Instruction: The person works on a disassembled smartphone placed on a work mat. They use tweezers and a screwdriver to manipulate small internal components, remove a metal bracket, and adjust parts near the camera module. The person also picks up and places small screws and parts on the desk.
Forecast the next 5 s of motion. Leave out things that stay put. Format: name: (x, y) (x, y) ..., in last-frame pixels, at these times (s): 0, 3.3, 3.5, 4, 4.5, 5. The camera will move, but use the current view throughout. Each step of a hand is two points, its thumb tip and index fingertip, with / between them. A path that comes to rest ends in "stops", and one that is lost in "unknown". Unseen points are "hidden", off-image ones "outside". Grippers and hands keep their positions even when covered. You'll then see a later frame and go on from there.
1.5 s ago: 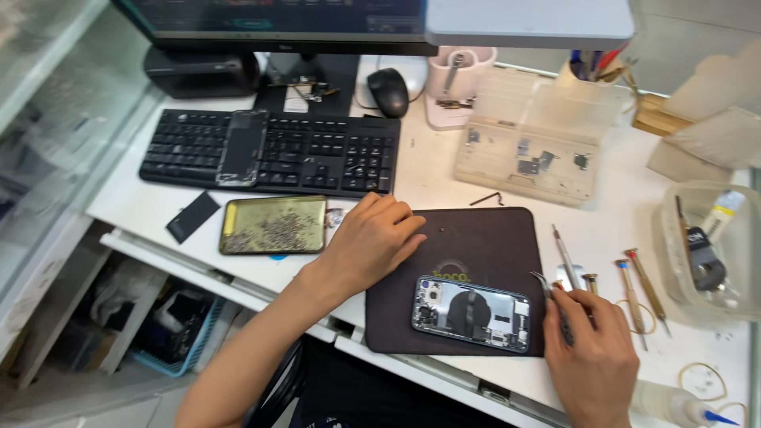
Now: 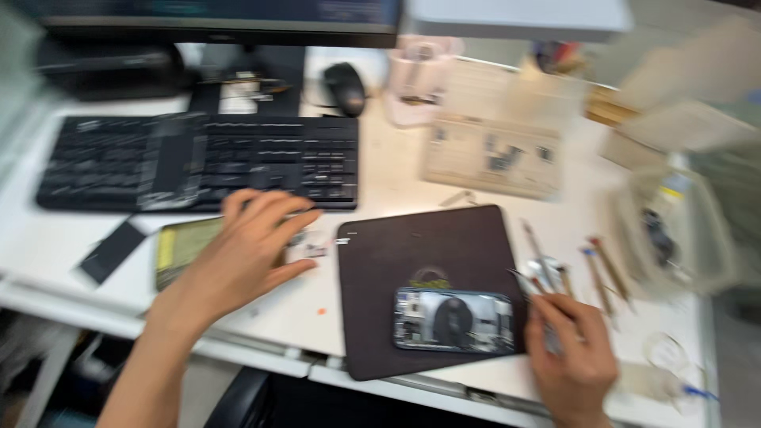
gold tin tray of screws: (196, 250) (209, 260) stops
left hand: (312, 270)/(314, 218) (208, 311)/(216, 214) (279, 211)/(269, 180) (308, 180)/(306, 180) (420, 299)/(418, 293) (411, 303)/(412, 301)

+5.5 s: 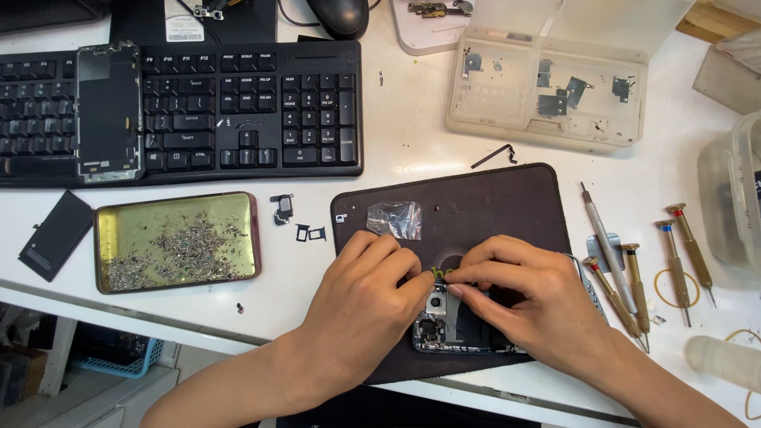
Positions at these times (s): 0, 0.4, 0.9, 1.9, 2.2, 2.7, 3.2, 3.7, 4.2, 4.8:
opened blue smartphone body: (471, 321) (472, 331) (476, 340) (477, 345) (478, 346) (477, 344) (482, 342) stops
left hand: (417, 296)/(424, 288) (418, 304)/(430, 281) (416, 316)/(425, 287) (434, 332)/(434, 305) (427, 326)/(437, 306) (427, 328)/(440, 298) (437, 330)/(442, 300) (436, 336)/(441, 301) (433, 331)/(443, 302) (430, 326)/(446, 300)
right hand: (458, 295)/(454, 279) (450, 298)/(454, 284) (451, 306)/(453, 289) (464, 314)/(451, 295) (464, 317)/(451, 296) (467, 317)/(454, 294) (479, 332)/(464, 309) (443, 352)/(460, 318) (443, 351)/(450, 322) (475, 323)/(471, 296)

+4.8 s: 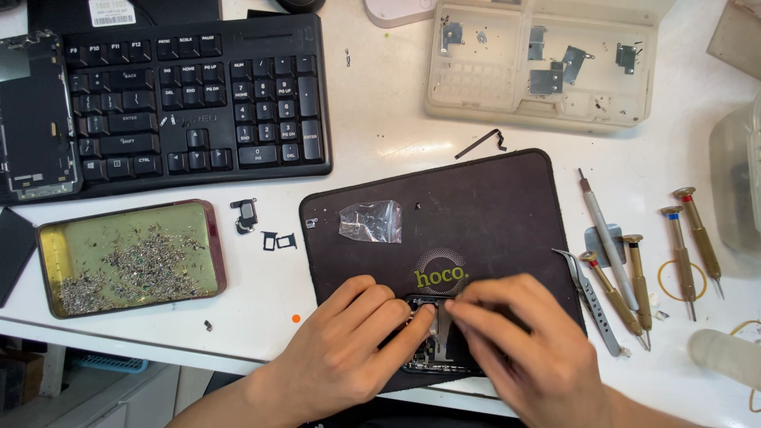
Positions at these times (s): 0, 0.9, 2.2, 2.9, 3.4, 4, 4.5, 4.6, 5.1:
opened blue smartphone body: (476, 335) (460, 341) (478, 339) (476, 337) (476, 333) stops
left hand: (410, 336)/(426, 309) (419, 346)/(417, 315) (429, 345)/(416, 313) (430, 340)/(419, 312) (413, 338)/(431, 308) stops
right hand: (458, 329)/(453, 302) (440, 312)/(438, 296) (441, 319)/(451, 320) (445, 318)/(455, 320) (447, 315)/(454, 314) (448, 322)/(452, 311) (451, 333)/(453, 317) (453, 337)/(452, 318) (453, 342)/(447, 314)

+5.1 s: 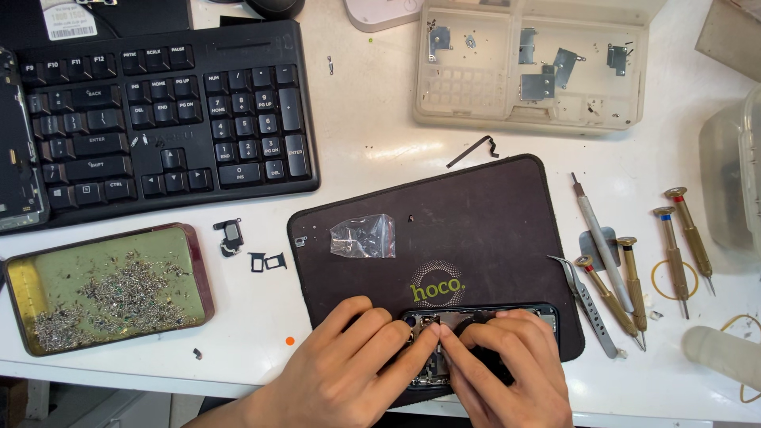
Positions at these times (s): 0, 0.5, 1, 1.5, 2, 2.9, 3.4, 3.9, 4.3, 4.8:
opened blue smartphone body: (478, 347) (480, 348) (477, 349) (476, 354) (469, 353) (456, 358) (459, 361) (461, 362) (460, 356) (473, 352)
left hand: (413, 360)/(427, 327) (412, 362)/(426, 327) (422, 365)/(426, 331) (409, 359)/(426, 328) (413, 363)/(413, 331) (386, 372)/(399, 335) (389, 371)/(399, 334) (387, 372)/(401, 331) (394, 367)/(414, 328) (403, 366)/(411, 330)
right hand: (450, 355)/(443, 329) (448, 352)/(445, 330) (451, 352)/(447, 331) (459, 344)/(459, 321) (440, 333)/(446, 322) (440, 331)/(447, 338) (445, 330)/(451, 333) (451, 333)/(455, 331) (442, 350)/(441, 332) (457, 346)/(458, 330)

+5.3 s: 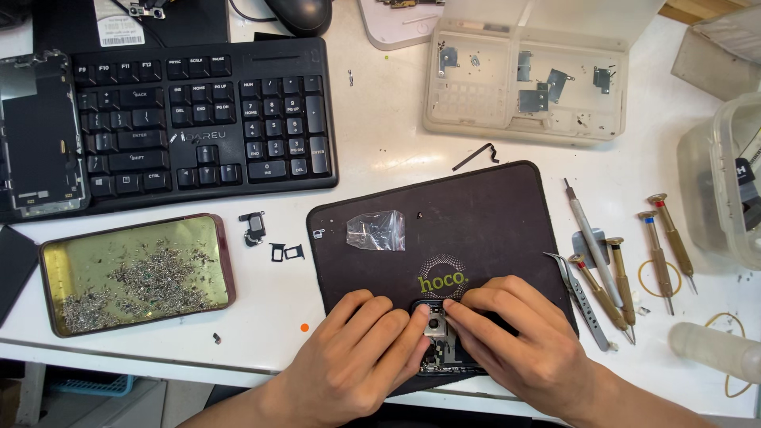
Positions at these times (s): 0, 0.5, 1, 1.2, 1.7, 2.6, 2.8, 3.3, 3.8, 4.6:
left hand: (426, 346)/(423, 310) (422, 352)/(426, 308) (425, 351)/(423, 309) (427, 346)/(421, 307) (426, 346)/(423, 308) (420, 351)/(421, 311) (421, 352)/(421, 310) (421, 353)/(418, 309) (423, 360)/(412, 312) (430, 384)/(417, 306)
right hand: (451, 327)/(447, 301) (454, 325)/(452, 301) (462, 345)/(450, 311) (463, 350)/(447, 317) (462, 346)/(446, 319) (466, 345)/(449, 316) (466, 341)/(451, 310) (465, 342)/(451, 309) (461, 343)/(452, 309) (460, 350)/(452, 315)

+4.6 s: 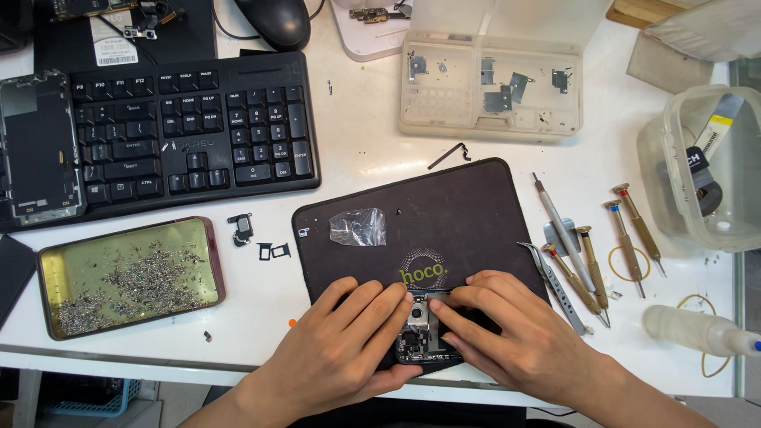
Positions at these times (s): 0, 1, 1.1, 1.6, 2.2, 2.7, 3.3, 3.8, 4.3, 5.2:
opened blue smartphone body: (464, 329) (461, 314) stops
brass screwdriver with black band: (593, 267) (593, 267) (593, 267) (593, 267) (593, 267) (593, 267) (593, 267) (593, 267) (587, 238) (597, 221)
small silver metal bracket: (303, 232) (303, 232) (303, 232) (303, 232) (303, 232) (299, 232) (305, 242) (328, 252) (319, 263) (295, 289)
left hand: (418, 378)/(403, 302) (384, 360)/(369, 296) (331, 302)/(317, 264) (286, 272)/(276, 250) (326, 317)/(320, 289) (300, 247)/(294, 228) (305, 255)/(299, 245) (325, 271)/(324, 251) (410, 313)/(401, 285) (343, 377)/(330, 353)
right hand: (446, 344)/(436, 309) (472, 292)/(462, 262) (477, 291)/(467, 261) (486, 283)/(478, 257) (479, 286)/(474, 261) (478, 287)/(471, 263) (482, 285)/(477, 262) (631, 258)/(634, 234) (597, 246)/(604, 241) (623, 195)/(612, 180)

